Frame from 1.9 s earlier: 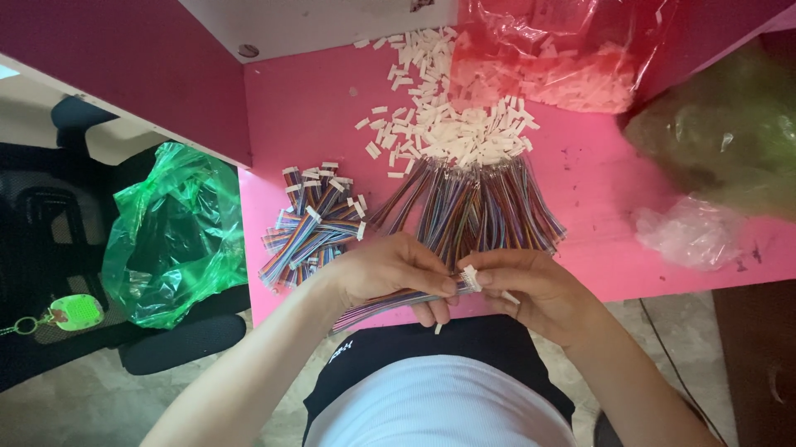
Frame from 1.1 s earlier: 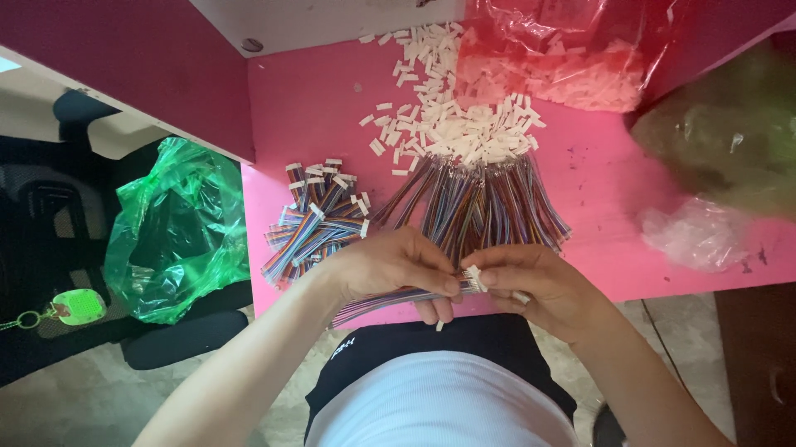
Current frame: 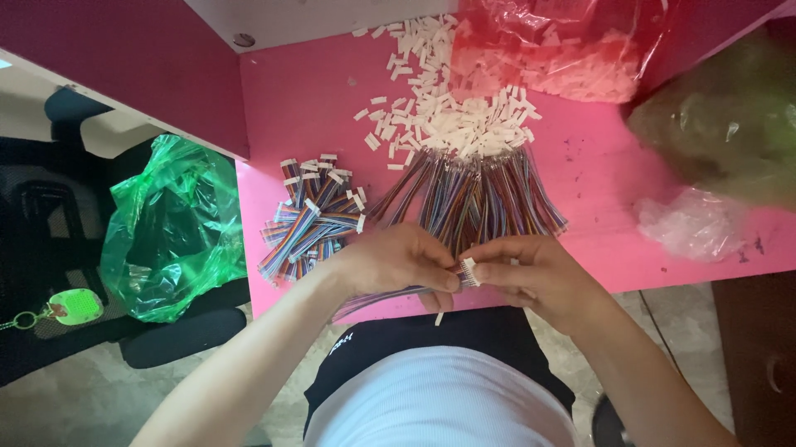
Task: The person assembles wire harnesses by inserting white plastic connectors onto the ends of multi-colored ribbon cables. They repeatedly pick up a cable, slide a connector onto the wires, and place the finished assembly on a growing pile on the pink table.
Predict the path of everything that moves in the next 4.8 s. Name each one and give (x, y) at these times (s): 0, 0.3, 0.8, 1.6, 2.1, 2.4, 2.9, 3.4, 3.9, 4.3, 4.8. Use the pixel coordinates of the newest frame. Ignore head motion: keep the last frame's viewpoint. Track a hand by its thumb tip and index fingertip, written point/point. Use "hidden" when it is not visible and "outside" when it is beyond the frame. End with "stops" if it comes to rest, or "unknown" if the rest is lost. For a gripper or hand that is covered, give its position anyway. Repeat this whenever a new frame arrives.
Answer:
multi-colored ribbon cable: (398, 292) (399, 293) (402, 288) (312, 223) (310, 237) stops
white plastic connector: (470, 271) (467, 264) (461, 267) (346, 197) (347, 210) stops
multi-colored ribbon cable: hidden hidden hidden hidden hidden hidden (554, 203) (489, 206) (481, 191) (449, 206) (447, 205)
left hand: (456, 286)/(455, 294) (459, 281)/(458, 290) (445, 279)/(442, 291) (342, 205)/(337, 187) (447, 246)/(446, 235) (458, 248)/(457, 240) (467, 252)/(466, 246) (497, 235)/(515, 225) (475, 243)/(492, 216) (474, 244)/(483, 238) (462, 235)/(472, 234)
right hand: (481, 272)/(467, 264) (473, 269)/(467, 257) (463, 277)/(458, 269) (539, 236)/(561, 231) (552, 241)/(568, 239) (561, 237)/(569, 235) (568, 247)/(573, 249) (494, 273)/(507, 271) (485, 259)/(476, 275) (479, 279)/(477, 279) (472, 283)/(473, 288)

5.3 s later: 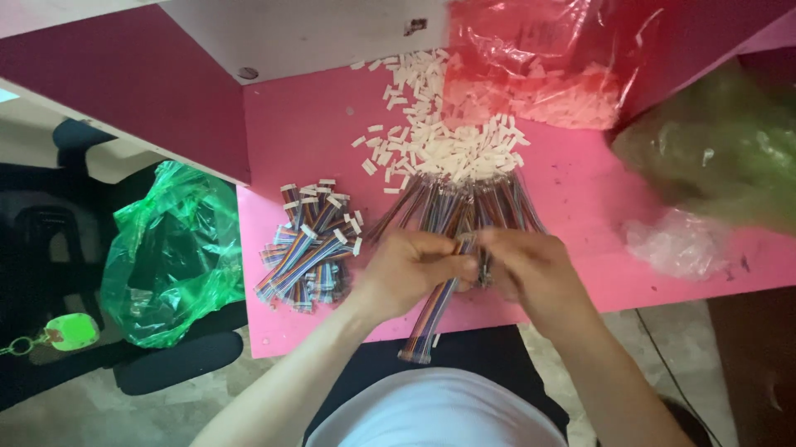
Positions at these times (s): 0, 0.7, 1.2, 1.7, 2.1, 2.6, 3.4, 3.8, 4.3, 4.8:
multi-colored ribbon cable: (438, 302) (432, 304) (427, 306) (417, 299) (405, 313) (405, 313) (407, 323) (405, 318) (396, 319) (396, 316)
white plastic connector: hidden hidden hidden hidden (474, 253) (460, 277) (466, 286) (466, 291) (464, 302) (465, 298)
left hand: (469, 266)/(470, 276) (462, 267)/(466, 275) (463, 272)/(466, 276) (452, 256)/(461, 266) (444, 285)/(454, 289) (447, 284)/(462, 286) (450, 304)/(459, 315) (450, 300)/(461, 307) (445, 308)/(447, 322) (449, 307)/(447, 320)
right hand: (499, 234)/(473, 244) (474, 236)/(461, 253) (484, 230)/(455, 254) (472, 241)/(451, 248) (477, 269)/(466, 235) (475, 285)/(434, 260) (473, 287)/(460, 281) (483, 281)/(476, 279) (479, 299)/(462, 289) (479, 293)/(461, 288)

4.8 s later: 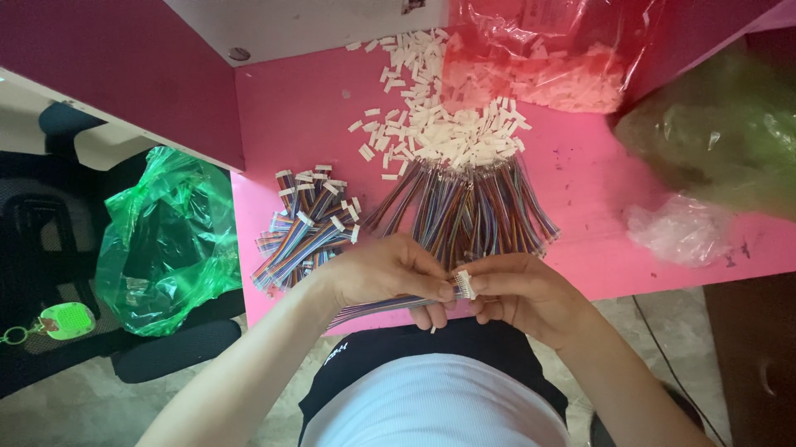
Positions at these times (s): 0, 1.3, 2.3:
white plastic connector: (466, 284) (457, 267) (469, 268)
left hand: (450, 294)/(447, 307) (453, 282)/(452, 292) (445, 253)/(442, 269)
right hand: (480, 280)/(462, 275) (464, 274)/(460, 269) (478, 264)/(466, 258)

